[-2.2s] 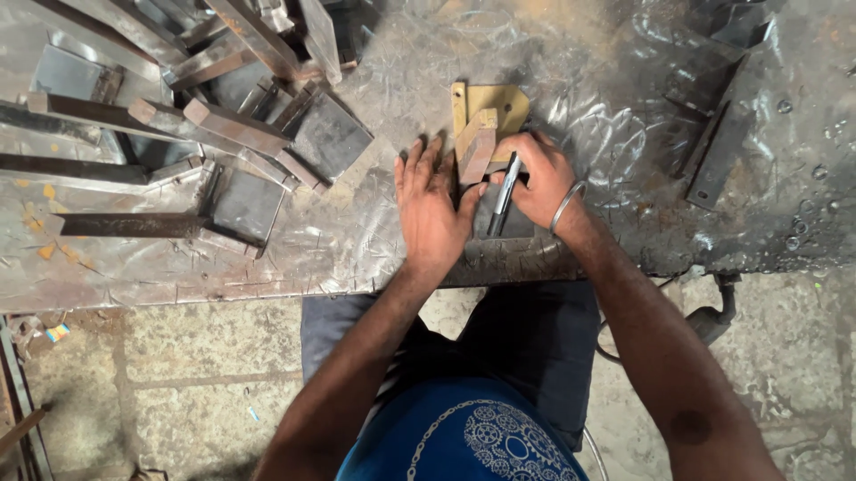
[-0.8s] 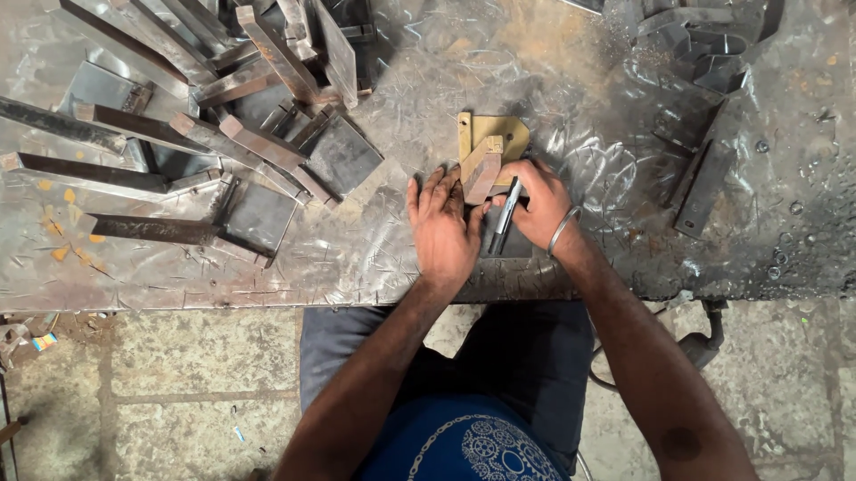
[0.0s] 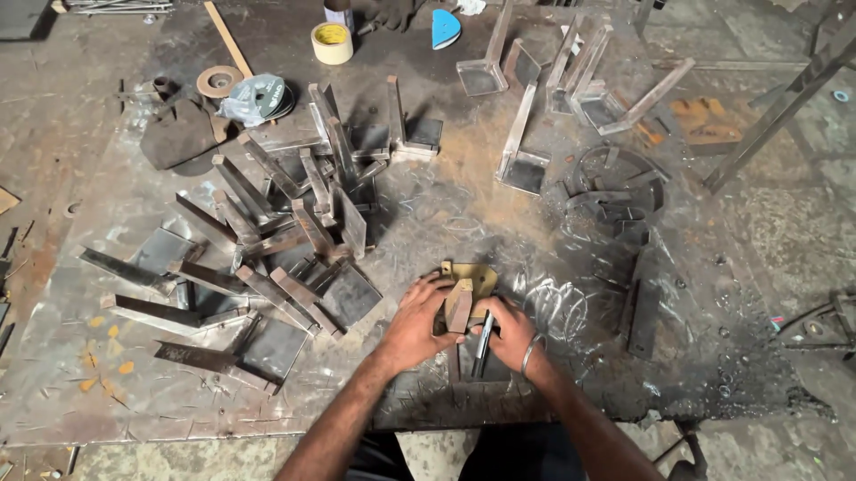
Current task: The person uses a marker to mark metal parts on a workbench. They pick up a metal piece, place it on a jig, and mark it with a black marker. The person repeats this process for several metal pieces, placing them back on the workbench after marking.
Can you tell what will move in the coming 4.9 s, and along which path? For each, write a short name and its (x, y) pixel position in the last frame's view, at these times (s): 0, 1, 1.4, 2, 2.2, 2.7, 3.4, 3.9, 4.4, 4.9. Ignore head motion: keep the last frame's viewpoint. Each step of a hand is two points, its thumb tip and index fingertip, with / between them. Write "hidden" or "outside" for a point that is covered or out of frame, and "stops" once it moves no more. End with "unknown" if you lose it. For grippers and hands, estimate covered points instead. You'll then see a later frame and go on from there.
black and silver marker: (483, 343) (552, 319) (552, 316) (550, 319) (550, 319) (549, 320) (550, 318) (548, 317) (553, 314) (539, 320)
left hand: (462, 340)/(457, 288) (461, 342)/(453, 294) (458, 341)/(452, 292) (460, 342)/(452, 291) (459, 343)/(452, 291) (459, 344)/(452, 293) (459, 344)/(451, 294) (459, 343)/(450, 294) (459, 342)/(451, 293) (463, 315)/(460, 275)
right hand: (475, 326)/(480, 305) (521, 312)/(514, 310) (521, 319)/(521, 311) (516, 322)/(518, 319) (515, 323)/(517, 320) (515, 324)/(516, 321) (516, 327)/(517, 325) (516, 321)/(518, 319) (518, 324)/(519, 321) (509, 312)/(512, 291)

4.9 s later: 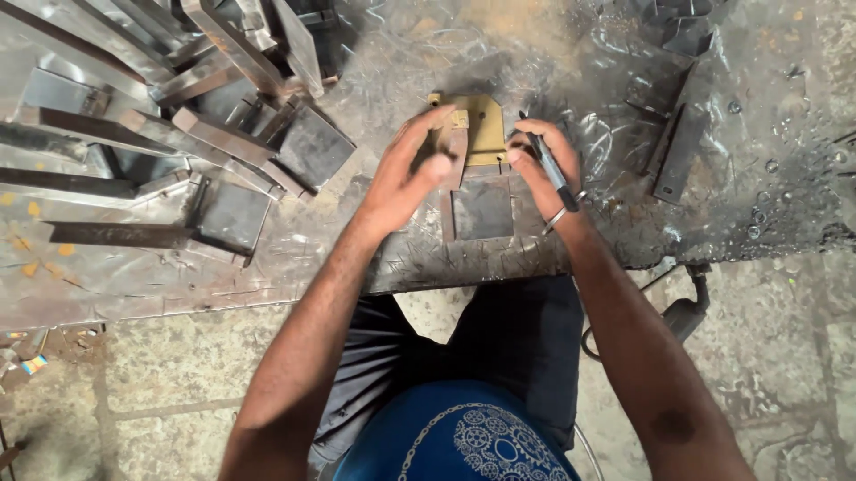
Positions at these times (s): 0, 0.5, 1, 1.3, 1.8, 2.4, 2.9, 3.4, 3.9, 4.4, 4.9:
yellow metal bracket jig: (472, 130) (405, 124) (389, 258) (449, 249) (454, 244) (478, 213) (469, 209) stops
grey steel bracket with upright bar: (477, 203) (472, 198) (475, 137) (462, 147) (463, 173) (473, 139) (469, 131) (459, 128) stops
black and silver marker: (548, 163) (501, 232) (482, 145) (489, 154) (498, 181) (517, 158) (510, 191) (513, 186) (512, 183) (514, 186) (487, 187)
left hand: (452, 163)/(448, 110) (387, 112)/(392, 105) (356, 219)/(357, 232) (453, 187)/(440, 188) (428, 224)/(399, 176) (463, 188)/(433, 146) (455, 189)/(444, 125) (456, 191)/(422, 156) (455, 183)/(425, 157) stops
right hand: (512, 155)/(517, 128) (465, 212)/(490, 178) (439, 137)/(456, 112) (447, 154)/(433, 121) (450, 176)/(457, 153) (474, 153)/(467, 133) (483, 185)/(486, 153) (482, 178)/(485, 147) (479, 179)/(483, 147) (482, 179)/(486, 146) (464, 179)/(466, 145)

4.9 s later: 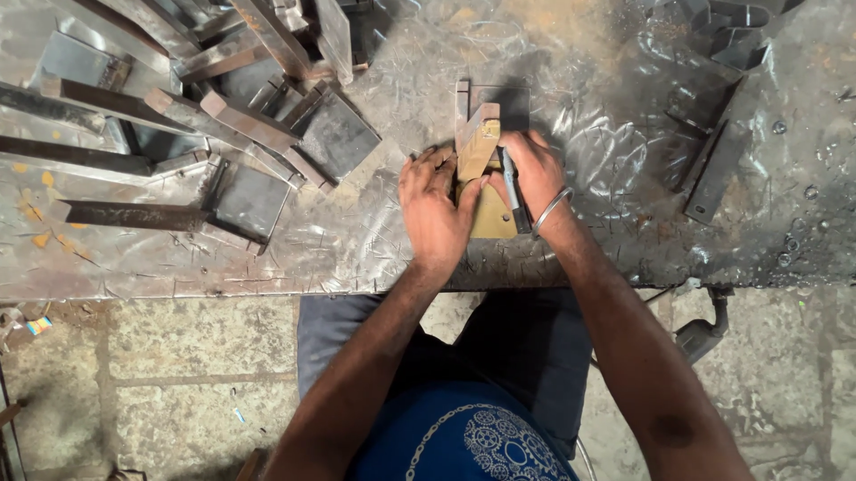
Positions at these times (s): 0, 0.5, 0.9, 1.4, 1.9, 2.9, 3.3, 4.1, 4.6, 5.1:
black and silver marker: (512, 186) (518, 192) (519, 191) (518, 191) (517, 192) (517, 191) (515, 192) (516, 191) (518, 192) (617, 147)
left hand: (484, 181)/(455, 155) (482, 186)/(455, 159) (482, 183)/(449, 150) (482, 183)/(453, 151) (481, 184)/(454, 153) (489, 188)/(456, 156) (484, 191)/(453, 156) (487, 195)/(455, 152) (478, 193)/(475, 136) (477, 192)/(474, 129)
right hand: (488, 175)/(495, 141) (492, 177)/(507, 153) (488, 177)/(508, 152) (485, 178)/(503, 150) (486, 177)/(502, 149) (492, 175)/(503, 147) (490, 177)/(501, 148) (489, 176)/(505, 151) (489, 179)/(502, 149) (563, 151)/(562, 130)

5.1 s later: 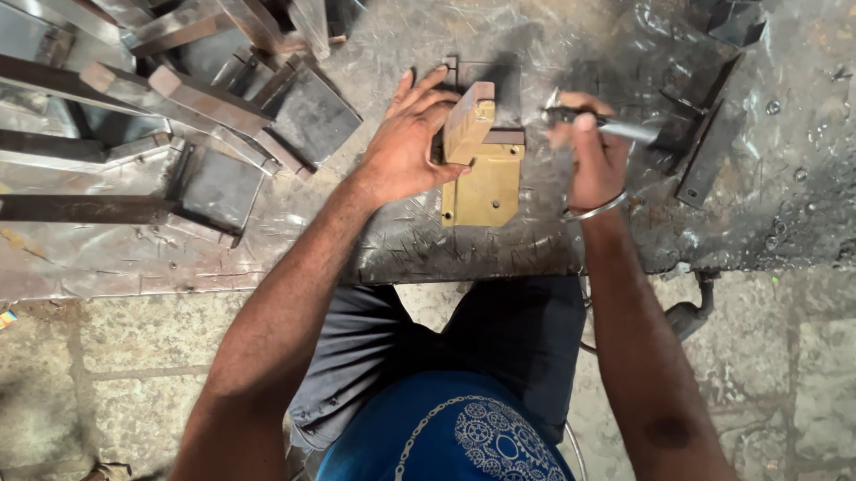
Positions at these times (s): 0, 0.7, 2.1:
black and silver marker: (615, 128) (595, 125) (584, 130)
right hand: (559, 132)/(558, 109) (537, 136)/(543, 133) (529, 142)/(535, 139)

